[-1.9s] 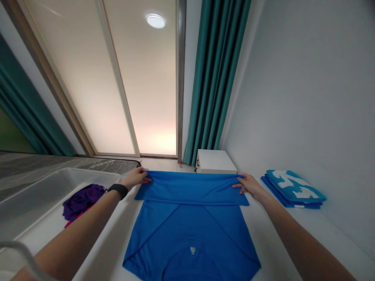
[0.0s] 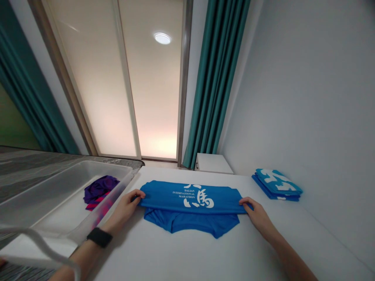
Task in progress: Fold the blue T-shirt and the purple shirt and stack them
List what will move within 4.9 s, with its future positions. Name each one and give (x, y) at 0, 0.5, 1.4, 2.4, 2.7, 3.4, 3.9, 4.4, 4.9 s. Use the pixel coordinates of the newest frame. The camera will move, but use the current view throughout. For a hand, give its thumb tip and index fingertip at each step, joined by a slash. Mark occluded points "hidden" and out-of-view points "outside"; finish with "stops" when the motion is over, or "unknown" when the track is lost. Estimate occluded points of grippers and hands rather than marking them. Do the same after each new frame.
blue marathon T-shirt: (192, 205) (190, 207) (190, 207) (191, 207) (190, 208) (188, 210) (188, 211) (187, 211) (185, 212)
left hand: (144, 196)/(144, 198) (137, 211)/(142, 214) (138, 210)/(145, 212) (138, 209)/(144, 212) (138, 208)/(144, 211) (133, 214)/(141, 214) (136, 214)/(143, 216) (134, 204)/(138, 204) (130, 199)/(134, 193)
right hand: (243, 203)/(240, 204) (243, 218)/(238, 219) (244, 219)/(238, 216) (214, 213)/(217, 199) (182, 216)/(183, 200) (148, 236)/(144, 221) (155, 232)/(145, 225) (139, 225)/(143, 213) (146, 207)/(148, 208)

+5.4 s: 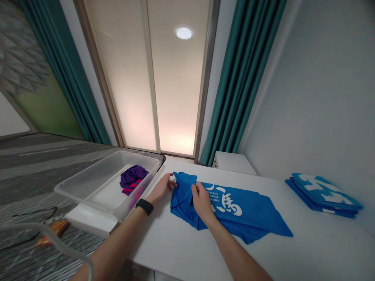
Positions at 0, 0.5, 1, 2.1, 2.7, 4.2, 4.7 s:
right hand: (194, 185)/(194, 193) (177, 203)/(173, 202) (168, 221)/(163, 206) (195, 194)/(195, 182) (224, 197)/(225, 187) (263, 195)/(259, 191) (260, 194)/(257, 192)

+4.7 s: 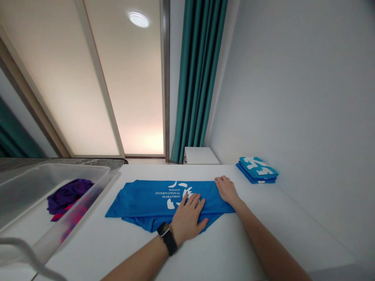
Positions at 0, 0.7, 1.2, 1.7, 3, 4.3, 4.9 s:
blue marathon T-shirt: (173, 202) (173, 202) (173, 202) (173, 202) (173, 202) (174, 203) (175, 195)
left hand: (209, 220)/(207, 201) (161, 205)/(165, 189) (151, 233)/(150, 235) (143, 236)/(144, 241) (144, 194)/(151, 192) (139, 187)/(138, 187) (135, 181)/(135, 182)
right hand: (216, 181)/(215, 181) (195, 196)/(198, 184) (188, 199)/(187, 188) (185, 203)/(183, 192) (205, 189)/(198, 189) (210, 185)/(217, 186) (211, 180)/(213, 180)

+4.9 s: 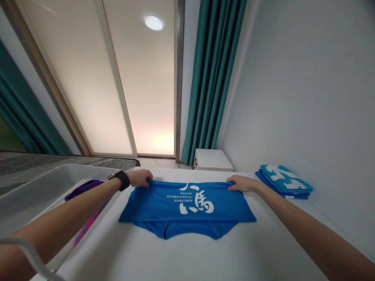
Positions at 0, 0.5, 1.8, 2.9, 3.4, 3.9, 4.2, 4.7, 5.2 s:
blue marathon T-shirt: (189, 207) (193, 164) (190, 187) (193, 214) (194, 215) (194, 215) (194, 216) (194, 215) (193, 213)
left hand: (147, 187)/(147, 187) (150, 163)/(152, 163) (182, 185)/(183, 175) (187, 211)/(186, 196) (149, 214)/(154, 196) (118, 226)/(129, 219) (126, 236)/(128, 233) (131, 227)/(128, 234) (135, 216)/(138, 211)
right hand: (228, 190)/(230, 190) (234, 169)/(231, 169) (199, 183)/(199, 177) unknown

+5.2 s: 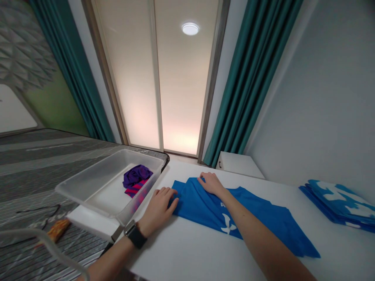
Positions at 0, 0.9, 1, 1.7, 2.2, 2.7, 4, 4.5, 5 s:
left hand: (180, 199)/(180, 196) (187, 195)/(188, 185) (187, 196)/(188, 185) (185, 196)/(187, 186) (185, 190)/(187, 184) (191, 177)/(191, 174) (207, 191)/(210, 186) (235, 196)/(239, 193) (246, 187)/(244, 187)
right hand: (199, 178)/(200, 179) (217, 181)/(216, 179) (220, 184)/(219, 181) (230, 186)/(231, 189) (236, 185)/(233, 182) (239, 190)/(236, 184) (258, 204)/(250, 197) (272, 196)/(263, 190) (276, 195)/(269, 191)

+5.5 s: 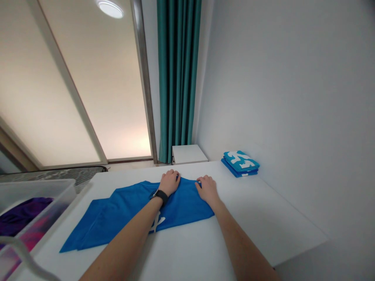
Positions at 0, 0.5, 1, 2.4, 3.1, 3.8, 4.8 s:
left hand: (179, 176)/(179, 177) (178, 177)/(179, 177) (178, 177)/(178, 177) (178, 177)/(179, 177) (178, 176)/(178, 176) (197, 185)/(200, 185) (191, 185)/(192, 176)
right hand: (197, 183)/(196, 182) (198, 183)/(196, 179) (205, 187)/(200, 185) (218, 203)/(221, 207) (221, 205)/(218, 199) (214, 207)/(214, 213) (204, 213)/(199, 202)

